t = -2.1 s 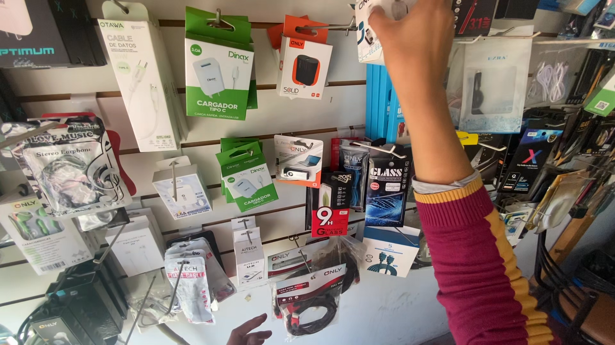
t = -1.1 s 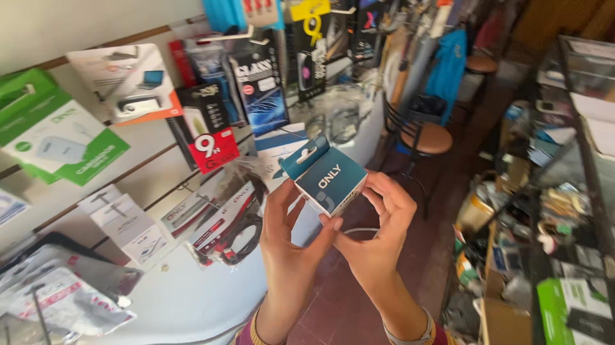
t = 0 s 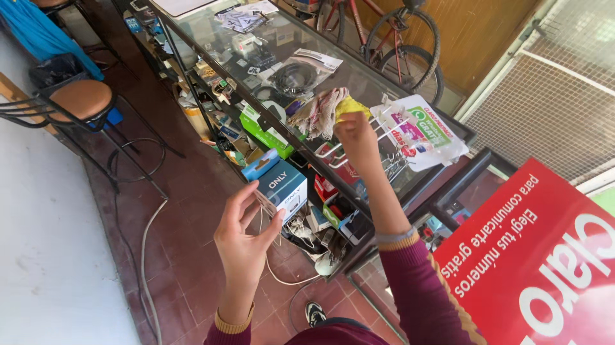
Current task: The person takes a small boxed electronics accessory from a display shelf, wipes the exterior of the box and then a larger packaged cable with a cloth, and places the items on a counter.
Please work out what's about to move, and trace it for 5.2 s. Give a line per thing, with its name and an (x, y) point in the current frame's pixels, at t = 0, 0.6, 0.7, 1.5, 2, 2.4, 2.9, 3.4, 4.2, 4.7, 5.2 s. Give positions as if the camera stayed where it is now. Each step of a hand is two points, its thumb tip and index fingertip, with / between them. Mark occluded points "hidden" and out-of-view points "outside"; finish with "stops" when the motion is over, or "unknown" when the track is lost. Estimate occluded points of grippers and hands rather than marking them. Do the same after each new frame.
small teal and white ONLY box: (280, 189) (261, 191) (252, 193) (186, 234) (163, 247) (126, 257) (103, 275) (80, 287) (132, 288) (146, 287) (182, 296)
gray-brown cleaning cloth: (319, 113) (314, 120) (306, 110) (219, 178) (192, 227) (160, 284) (164, 280) (144, 295) (169, 259) (201, 243) (280, 241)
left hand: (282, 211)/(257, 186) (273, 216)/(232, 198) (265, 219)/(225, 201) (204, 255)/(164, 249) (183, 264)/(144, 261) (167, 282)/(105, 285) (142, 293)/(97, 292) (77, 309)/(47, 317) (164, 305)/(115, 295) (171, 312)/(128, 305) (189, 343)/(142, 301)
right hand: (337, 128)/(341, 120) (326, 98)/(344, 83) (315, 91)/(322, 68) (237, 182)/(205, 180) (195, 207)/(160, 212) (150, 285)/(107, 297) (175, 268)/(124, 282) (160, 294)/(121, 305) (163, 250)/(134, 267) (191, 232)/(164, 248) (232, 258)/(213, 238)

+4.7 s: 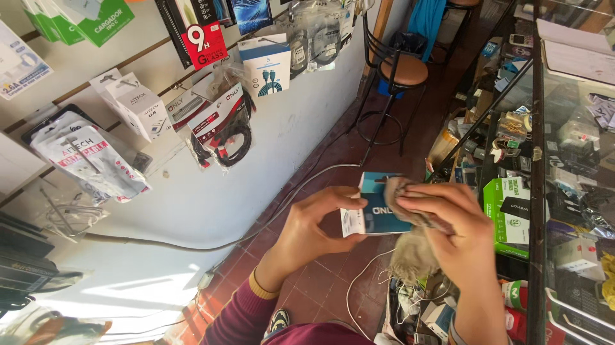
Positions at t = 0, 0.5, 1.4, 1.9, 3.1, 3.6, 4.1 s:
small teal and white ONLY box: (377, 208) (395, 239) (466, 274) (497, 326) (431, 226) (289, 182) (233, 178)
gray-brown cleaning cloth: (413, 225) (425, 291) outside outside hidden hidden hidden
metal display hook: (579, 306) (579, 306) (579, 306) (579, 306) (574, 272) (341, 135) (234, 90)
left hand: (364, 234)/(363, 205) (367, 264)/(376, 213) (433, 288)/(450, 249) (472, 326)/(485, 297) (418, 236)/(412, 208) (282, 194)/(270, 176) (231, 190)/(214, 183)
right hand: (420, 214)/(405, 202) (388, 252)/(392, 226) outside outside (584, 281)/(584, 273) (332, 134)/(333, 127) (225, 93)/(228, 86)

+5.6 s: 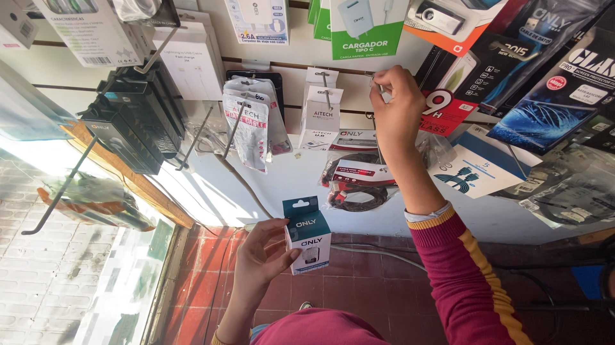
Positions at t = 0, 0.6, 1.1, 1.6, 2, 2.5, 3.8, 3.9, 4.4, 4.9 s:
small teal and white ONLY box: (307, 237) (332, 207) (369, 164) (369, 142) (369, 123) (369, 120) (368, 125) stops
left hand: (297, 252)/(287, 227) (324, 232)/(311, 197) (347, 198)/(328, 157) (329, 203)/(327, 179) (325, 204)/(328, 190) (322, 208)/(328, 198) (317, 212)/(324, 203) stops
right hand: (375, 84)/(378, 83) (390, 159)/(403, 139) (372, 190)/(389, 137) (373, 153)/(385, 113) (372, 135)/(385, 99) (373, 131)/(385, 96) (371, 141)/(384, 104) (371, 142)/(385, 104) (361, 147)/(382, 105) (367, 143)/(382, 103)

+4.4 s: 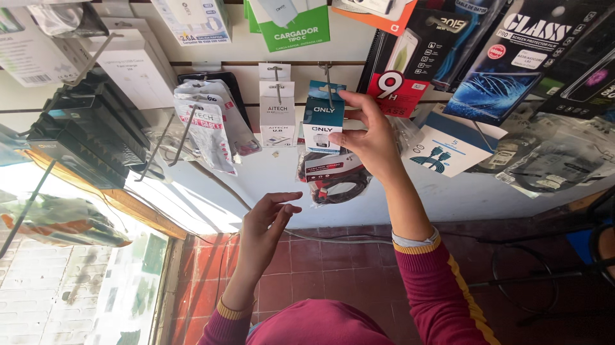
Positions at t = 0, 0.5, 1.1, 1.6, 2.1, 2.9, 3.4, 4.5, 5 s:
small teal and white ONLY box: (324, 118) (328, 117) (330, 120) (340, 136) (291, 153) (276, 138) stops
left hand: (291, 205)/(297, 197) (292, 208)/(298, 199) (292, 208)/(299, 199) (289, 210)/(296, 201) (277, 209)/(283, 199) (262, 196)/(269, 186) (277, 169)/(247, 158) (279, 159)/(250, 121) (235, 222)/(242, 210)
right hand: (326, 136)/(341, 93) (331, 132)/(341, 90) (335, 137)/(341, 94) (352, 131)/(350, 94) (303, 172)/(307, 121) (287, 152)/(295, 106) (292, 160)/(295, 116) (315, 156)/(336, 115) (338, 104)/(328, 88)

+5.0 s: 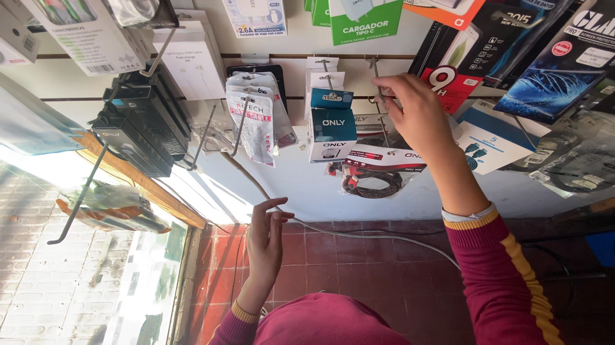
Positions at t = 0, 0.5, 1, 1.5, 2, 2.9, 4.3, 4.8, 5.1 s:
metal display hook: (377, 77) (382, 53) (376, 75) (423, 193) (362, 304) (334, 326) (332, 344) (342, 344) (336, 339)
bunch of AITECH data cable pouches: (255, 115) (255, 115) (255, 115) (255, 115) (262, 122) (263, 135) stops
left hand: (276, 213)/(281, 201) (273, 222)/(281, 213) (274, 226)/(282, 220) (227, 119)/(236, 88) (235, 116)/(265, 109) (236, 110)/(282, 102) (234, 116)/(241, 109) (224, 130)/(236, 132) (219, 143)/(225, 147)
right hand: (381, 99)/(374, 82) (393, 45)/(380, 49) (379, 71)/(374, 78) (446, 206)/(434, 192) (382, 319)/(376, 306) (355, 335)/(344, 323) outside/(341, 335) outside/(350, 337) (355, 341)/(343, 329)

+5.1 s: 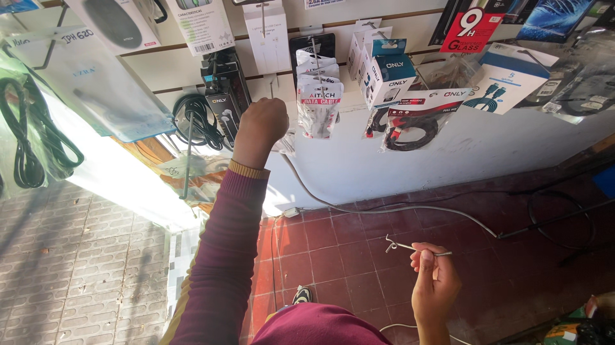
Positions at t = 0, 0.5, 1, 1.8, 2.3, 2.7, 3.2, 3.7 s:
metal display hook: (415, 249) (409, 247) (415, 251) (404, 250) (407, 252) (417, 266) (432, 272) outside
flat white cable boxes on a hook: (268, 38) (268, 21) (268, 15) (265, 42) (263, 58) stops
bunch of AITECH data cable pouches: (318, 97) (318, 97) (318, 97) (318, 97) (317, 87) (317, 107) (318, 115) hidden
left hand: (273, 117)/(276, 121) (287, 29)/(237, 11) (291, 17)/(241, 5) (298, 49)/(242, 19) (342, 65)/(336, 60) (340, 34)/(313, 35) (351, 35)/(314, 32) unknown
right hand: (428, 253)/(414, 248) (422, 252)/(409, 247) (427, 254)/(414, 250) (416, 251)/(403, 248) (419, 254)/(406, 249) (430, 269)/(417, 263) (445, 279)/(433, 271) outside

